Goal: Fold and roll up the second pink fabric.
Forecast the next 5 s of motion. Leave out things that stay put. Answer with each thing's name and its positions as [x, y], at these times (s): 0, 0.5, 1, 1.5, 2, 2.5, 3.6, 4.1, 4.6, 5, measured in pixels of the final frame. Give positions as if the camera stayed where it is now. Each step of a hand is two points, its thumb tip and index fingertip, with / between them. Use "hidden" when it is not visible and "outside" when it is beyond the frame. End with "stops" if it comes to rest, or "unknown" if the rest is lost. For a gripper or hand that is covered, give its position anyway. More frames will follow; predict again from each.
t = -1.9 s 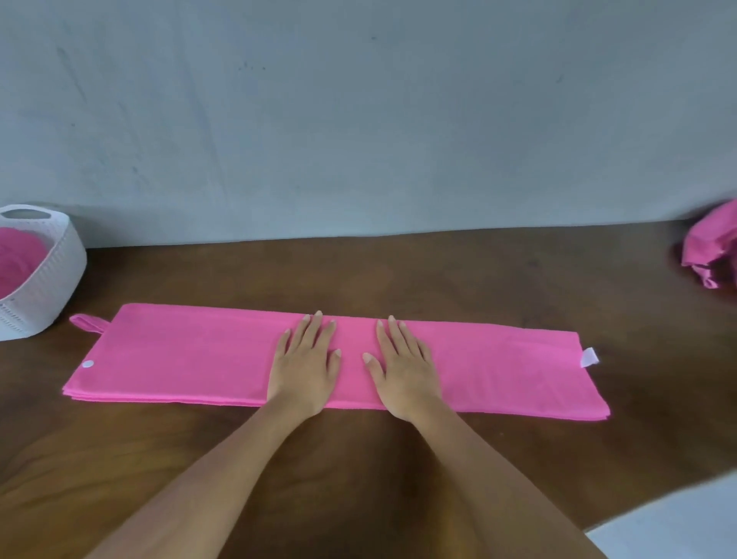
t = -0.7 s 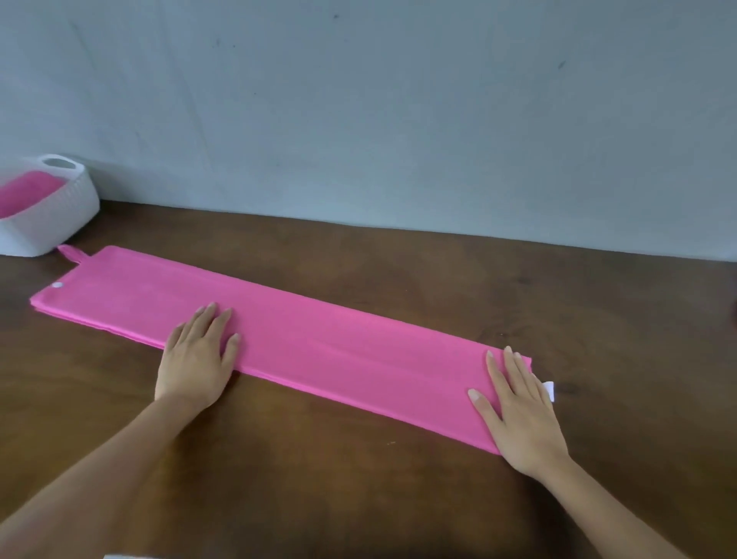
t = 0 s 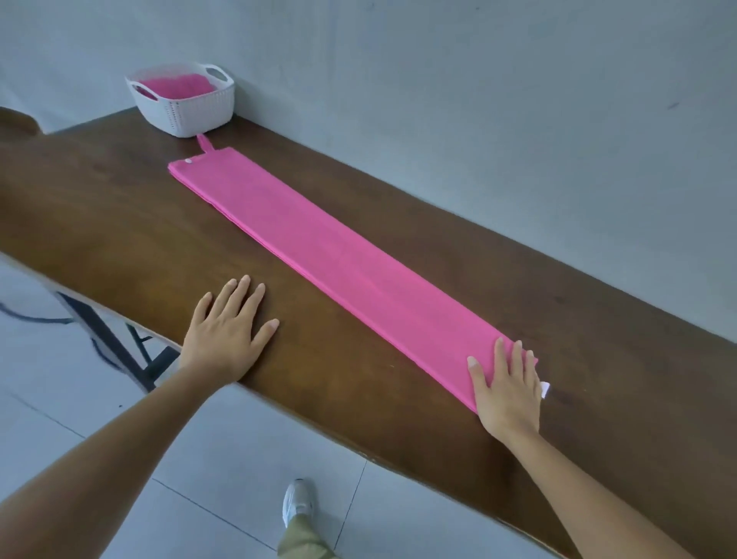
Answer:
pink fabric with loop: [327, 254] [327, 254] [327, 254] [327, 254] [333, 278] [331, 288] [329, 295] [332, 298] [327, 291] [323, 288]
left hand: [272, 318]/[258, 284] [280, 346]/[252, 313] [408, 393]/[377, 365] [537, 398]/[518, 382] [520, 406]/[516, 400] [520, 436]/[518, 439] [510, 435]/[511, 438] [526, 447]/[505, 444] [499, 425]/[490, 446] [490, 419]/[488, 430]
right hand: [474, 357]/[504, 339] [478, 357]/[505, 337] [507, 387]/[506, 351] [547, 400]/[543, 379] [545, 394]/[525, 380] [527, 427]/[524, 412] [526, 404]/[524, 401] [534, 417]/[522, 407] [518, 389]/[512, 389] [504, 379]/[517, 377]

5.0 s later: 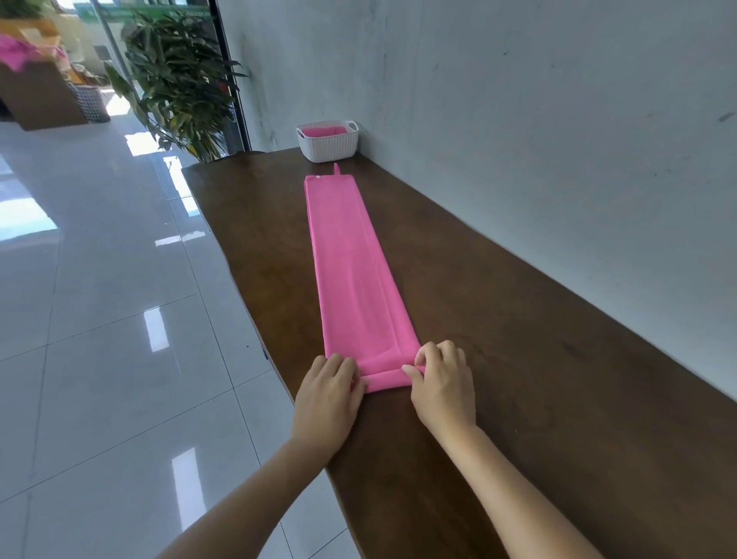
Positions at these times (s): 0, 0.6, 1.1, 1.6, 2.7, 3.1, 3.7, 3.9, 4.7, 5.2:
left hand: [365, 379]/[354, 383] [358, 366]/[351, 375] [351, 372]/[333, 372] [346, 377]/[341, 368] [343, 350]/[338, 345] [341, 334]/[339, 338] [342, 332]/[335, 322] [341, 315]/[334, 318] [337, 312]/[333, 297] [331, 291]/[334, 280]
right hand: [408, 364]/[420, 367] [411, 377]/[415, 364] [399, 365]/[414, 370] [399, 357]/[409, 365] [403, 328]/[417, 333] [397, 340]/[408, 334] [392, 309]/[409, 324] [392, 299]/[410, 315] [382, 278]/[398, 301] [374, 274]/[386, 281]

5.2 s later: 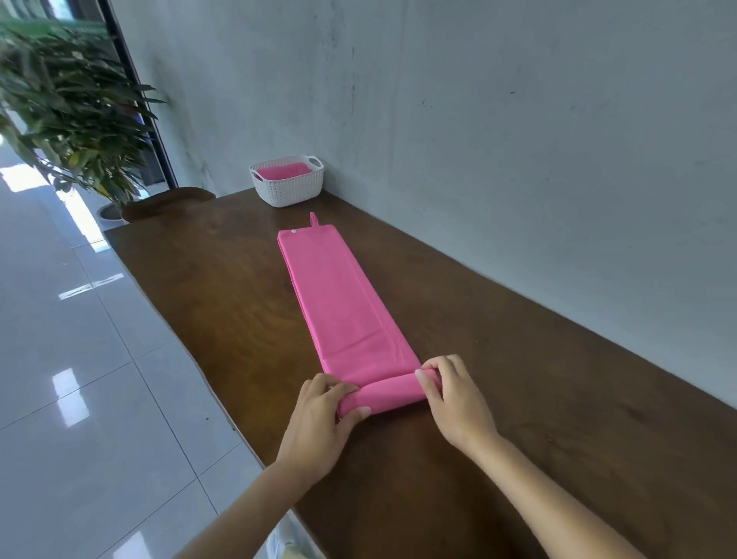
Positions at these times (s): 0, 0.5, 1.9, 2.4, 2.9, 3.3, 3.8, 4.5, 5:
pink fabric with loop: [349, 327] [345, 345] [337, 349] [334, 340] [329, 344] [333, 350] [334, 340] [337, 360] [340, 353]
left hand: [369, 404]/[361, 380] [341, 397]/[324, 404] [318, 378]/[319, 383] [325, 406]/[313, 370] [311, 385]/[303, 371] [308, 364]/[298, 371] [323, 395]/[310, 347] [319, 379]/[309, 371] [318, 371]/[304, 349]
right hand: [419, 370]/[423, 368] [403, 389]/[419, 383] [381, 382]/[395, 384] [367, 352]/[396, 367] [369, 381]/[377, 357] [371, 360]/[379, 371] [367, 339]/[390, 359] [374, 371]/[384, 360] [372, 341]/[391, 359]

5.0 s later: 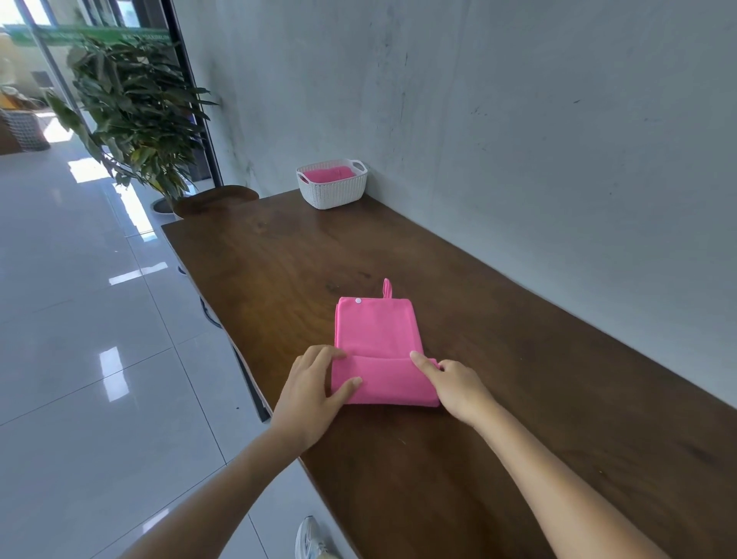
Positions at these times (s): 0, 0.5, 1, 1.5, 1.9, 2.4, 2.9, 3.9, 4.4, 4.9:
pink fabric with loop: [381, 360] [379, 353] [385, 374] [388, 366] [381, 363] [373, 390] [377, 373] [364, 365] [354, 361] [310, 377]
left hand: [361, 377]/[347, 352] [359, 366]/[355, 344] [363, 363]/[358, 373] [373, 368]/[363, 350] [366, 363]/[352, 345] [352, 356]/[343, 367] [373, 386]/[363, 351] [371, 396]/[353, 345] [391, 371]/[358, 319] [339, 343]/[308, 318]
right hand: [415, 350]/[431, 369] [405, 355]/[419, 348] [413, 375]/[423, 369] [409, 349]/[421, 362] [404, 336]/[413, 342] [400, 372]/[407, 368] [393, 341]/[416, 350] [379, 367]/[394, 330] [381, 316]/[376, 324] [362, 375]/[353, 389]

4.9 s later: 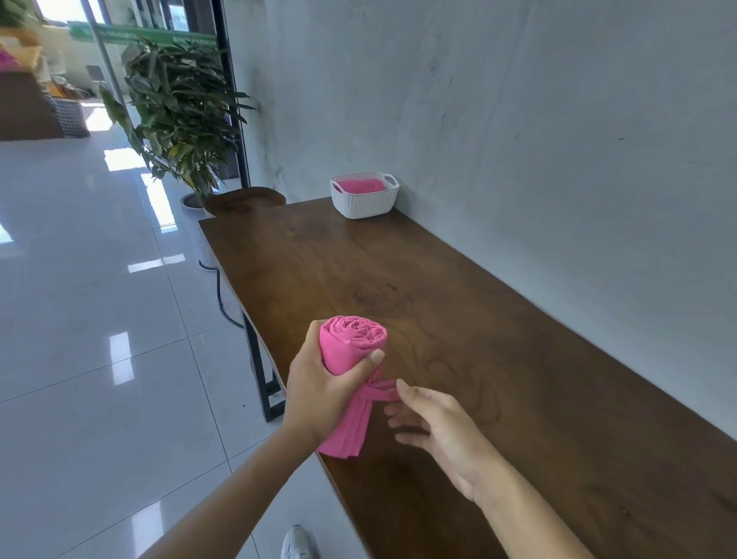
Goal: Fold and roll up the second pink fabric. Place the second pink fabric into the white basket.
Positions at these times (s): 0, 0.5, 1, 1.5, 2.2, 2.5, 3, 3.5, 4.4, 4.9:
pink fabric with loop: [349, 383] [328, 403] [316, 407] [292, 349] [251, 315] [247, 297] [194, 297] [182, 288] [292, 241] [337, 195]
left hand: [381, 352]/[350, 325] [351, 361]/[323, 343] [327, 350]/[303, 336] [302, 297]/[290, 283] [250, 254]/[269, 259] [233, 276]/[248, 245] [161, 266]/[190, 242] [141, 255]/[172, 241] [273, 218]/[293, 206] [320, 179]/[318, 170]
right hand: [396, 386]/[384, 399] [402, 378]/[392, 381] [393, 356]/[383, 338] [297, 303]/[325, 284] [252, 262]/[273, 250] [253, 242]/[266, 231] [179, 243]/[206, 228] [152, 239]/[175, 227] [290, 207]/[303, 195] [338, 242]/[361, 243]

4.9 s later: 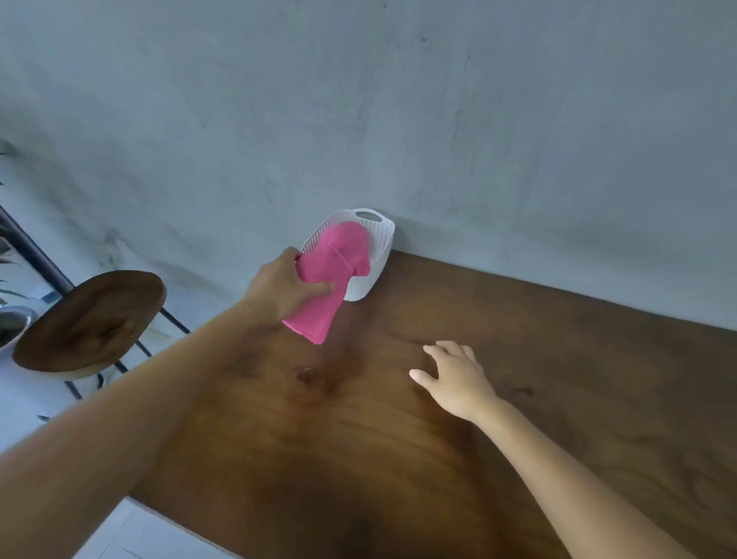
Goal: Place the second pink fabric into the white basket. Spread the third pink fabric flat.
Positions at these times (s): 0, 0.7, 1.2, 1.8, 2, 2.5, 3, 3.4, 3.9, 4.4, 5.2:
pink fabric with loop: [329, 279] [372, 235] [379, 243] [373, 244] [373, 244] [373, 244] hidden hidden hidden hidden hidden
left hand: [333, 286]/[306, 265] [369, 225]/[345, 212] [368, 236]/[356, 223] [407, 354]/[417, 339] [430, 406]/[443, 391] [509, 531]/[518, 511] outside outside outside outside outside
right hand: [414, 367]/[428, 342] [406, 373]/[427, 339] [407, 373]/[426, 339] [449, 420]/[466, 405] [481, 482]/[499, 465] outside outside outside unknown

